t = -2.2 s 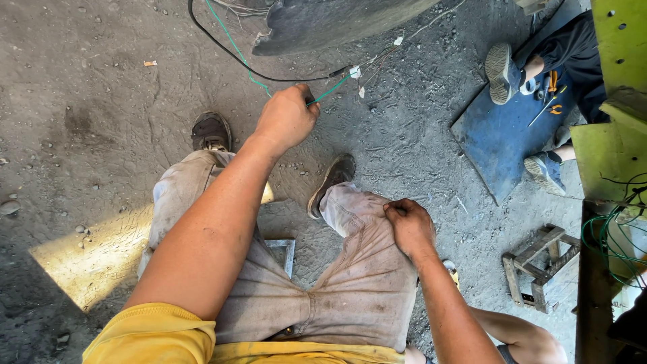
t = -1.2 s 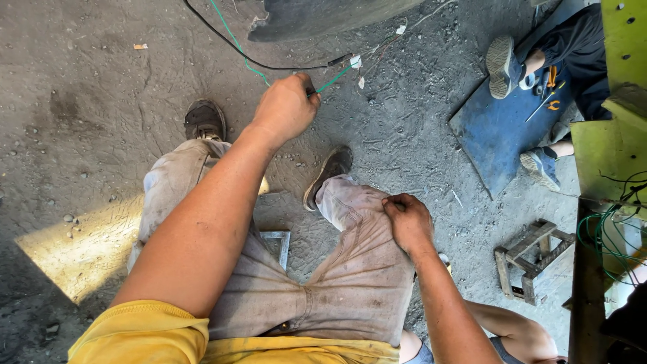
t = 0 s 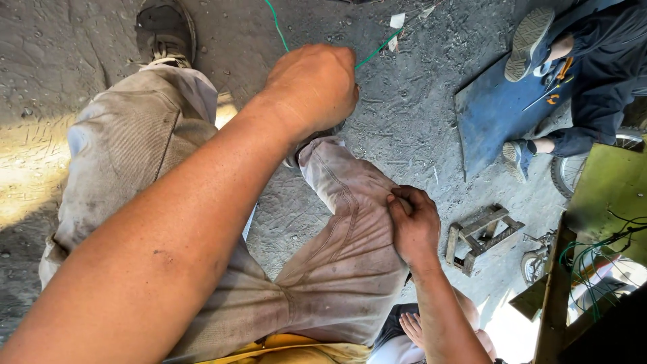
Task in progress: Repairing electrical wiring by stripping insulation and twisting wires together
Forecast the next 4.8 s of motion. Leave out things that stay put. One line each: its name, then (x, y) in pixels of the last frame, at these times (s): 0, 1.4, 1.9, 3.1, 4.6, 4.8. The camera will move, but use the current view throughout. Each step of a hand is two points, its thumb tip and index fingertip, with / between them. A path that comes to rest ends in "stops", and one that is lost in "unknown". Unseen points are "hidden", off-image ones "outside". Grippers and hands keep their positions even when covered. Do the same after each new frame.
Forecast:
green wire: (283, 40) (358, 59) (361, 42) (297, 13) (283, 7) (275, 2)
left hand: (345, 88)/(335, 81) (327, 87)/(326, 78) (322, 66)/(333, 55) (343, 75)/(343, 63) (353, 77)/(341, 65) (352, 87)/(346, 75)
right hand: (393, 200)/(395, 194) (392, 197)/(394, 193) (392, 196)/(393, 191) (394, 191)/(395, 188) (393, 184)/(394, 184) (397, 191)/(401, 190)

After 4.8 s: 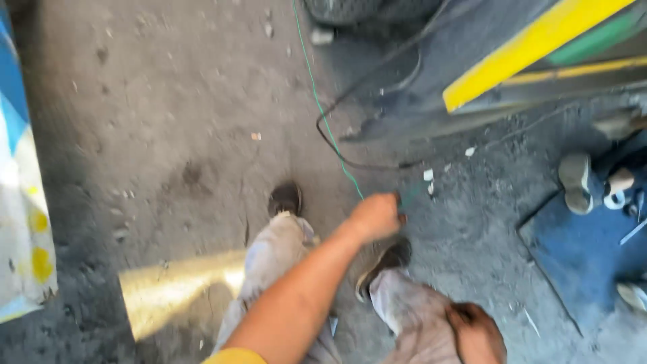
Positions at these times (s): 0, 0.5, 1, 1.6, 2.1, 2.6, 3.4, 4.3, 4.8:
green wire: (344, 170) (344, 170) (344, 173) (345, 171) (340, 164) (335, 163) (328, 162) (343, 158) (370, 185)
left hand: (398, 219)/(393, 210) (400, 219)/(393, 214) (393, 215)/(388, 208) (403, 213)/(396, 210) (397, 212)/(399, 210) (389, 211)/(392, 207) (384, 204)/(386, 202) (393, 200)/(385, 198) (422, 233)/(417, 227)
right hand: (451, 311)/(457, 310) (448, 313)/(450, 314) (439, 315)/(436, 315) (444, 315)/(444, 314) (444, 314)/(448, 314) (446, 306)/(450, 306) (443, 297)/(448, 299) (436, 296)/(437, 299) (460, 333)/(461, 337)

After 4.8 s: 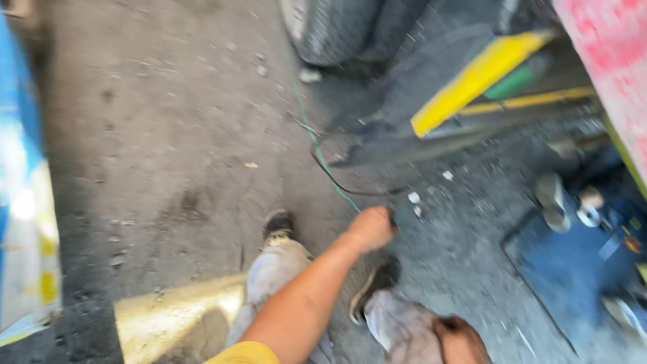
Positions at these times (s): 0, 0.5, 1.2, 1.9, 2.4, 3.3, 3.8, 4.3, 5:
green wire: (339, 190) (382, 216) (330, 187) (335, 197) (334, 194) (334, 187) (328, 198) (321, 196) (341, 204)
left hand: (392, 232)/(387, 226) (437, 262)/(429, 259) (380, 218)/(376, 216) (385, 245)/(383, 242) (381, 236)/(376, 235) (384, 216)/(374, 218) (379, 250)/(378, 246) (377, 218)/(370, 225) (425, 208)/(427, 213)
right hand: (438, 324)/(440, 327) (464, 361)/(471, 362) (420, 309)/(423, 308) (417, 309)/(420, 308) (417, 310)/(419, 309) (409, 305)/(417, 301) (428, 205)/(420, 209) (423, 211)/(422, 208) (425, 223)/(426, 219)

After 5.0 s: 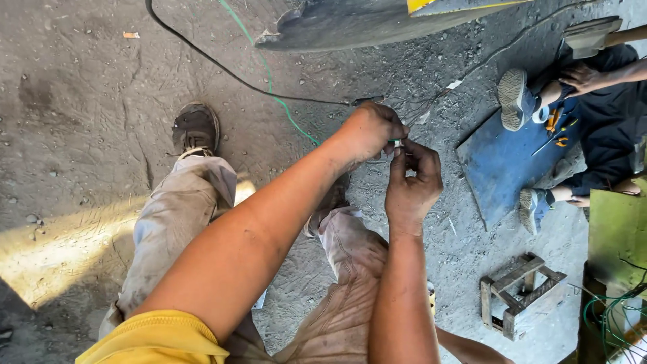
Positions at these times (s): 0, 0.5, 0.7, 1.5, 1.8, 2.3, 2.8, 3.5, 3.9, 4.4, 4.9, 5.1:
green wire: (293, 121) (303, 113) (303, 117) (303, 114) (303, 114) (304, 114) (298, 117) (327, 109) (355, 104) (357, 118) (363, 111) (364, 109)
gray cable with white tags: (467, 75) (476, 75) (470, 79) (470, 78) (469, 79) (479, 77) (465, 81) (486, 46) (492, 38) (486, 43) stops
left hand: (404, 130)/(405, 137) (410, 132)/(406, 139) (412, 134)/(406, 140) (407, 132)/(402, 140) (407, 137)/(403, 142) (408, 140)/(403, 142) (404, 157)/(402, 154) (441, 83)/(435, 96) (471, 83)/(470, 89) (470, 89)/(466, 99) (473, 91)/(479, 97) (471, 98)/(482, 100)
right hand: (402, 150)/(405, 145) (404, 148)/(408, 148) (408, 152)/(404, 157) (404, 150)/(404, 152) (407, 153)/(401, 156) (457, 154)/(458, 158) (432, 116)/(443, 115) (432, 129)/(442, 120) (431, 134)/(447, 133) (464, 119)/(487, 105) (482, 101)/(487, 106) (486, 105)/(488, 107)

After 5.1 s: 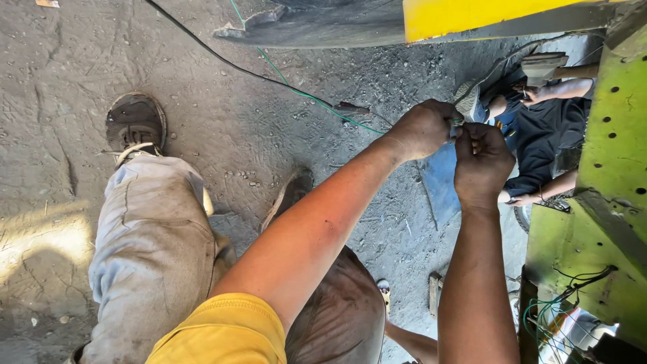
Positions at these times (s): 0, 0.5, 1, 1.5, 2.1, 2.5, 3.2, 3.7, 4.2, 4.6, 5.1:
green wire: (349, 119) (349, 119) (351, 122) (351, 121) (352, 119) (348, 118) (330, 105) (301, 108) (291, 110) (301, 105) (305, 106)
gray cable with white tags: (487, 77) (487, 83) (489, 87) (485, 85) (485, 83) (474, 82) (494, 99) (479, 117) (469, 101) (474, 88) (467, 91)
left hand: (452, 122)/(461, 125) (447, 136)/(456, 129) (449, 133)/(454, 133) (445, 134)/(454, 138) (440, 134)/(451, 136) (451, 136)/(455, 130) (416, 134)/(422, 131) (356, 148)/(358, 144) (352, 153)/(354, 159) (362, 156)/(357, 162) (366, 153)/(360, 157)
right hand: (465, 130)/(468, 133) (458, 136)/(467, 129) (461, 134)/(462, 130) (464, 135)/(462, 142) (456, 146)/(470, 135) (457, 135)/(455, 141) (450, 141)/(447, 149) (435, 124)/(433, 130) (428, 124)/(428, 129) (423, 119)/(420, 124) (442, 120)/(424, 127)

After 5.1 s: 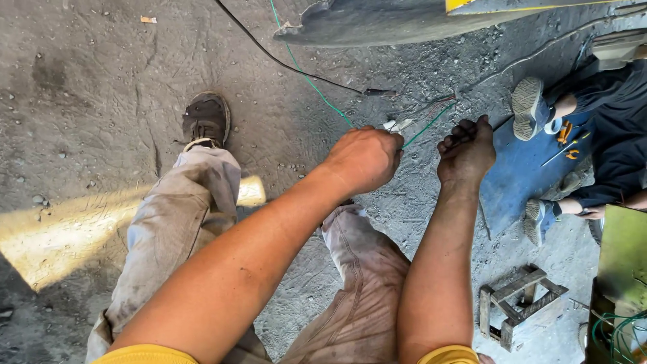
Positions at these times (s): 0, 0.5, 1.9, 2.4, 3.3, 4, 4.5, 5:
green wire: (334, 107) (330, 107) (331, 100) (328, 97) (320, 100) stops
left hand: (395, 154)/(391, 158) (388, 147)/(384, 148) (383, 145)/(380, 138) (377, 137)/(380, 131) (368, 131)/(375, 132) (372, 131)/(372, 132) stops
right hand: (487, 116)/(466, 125) (387, 189)/(383, 192) (330, 192)/(327, 193) (327, 193)/(325, 196) stops

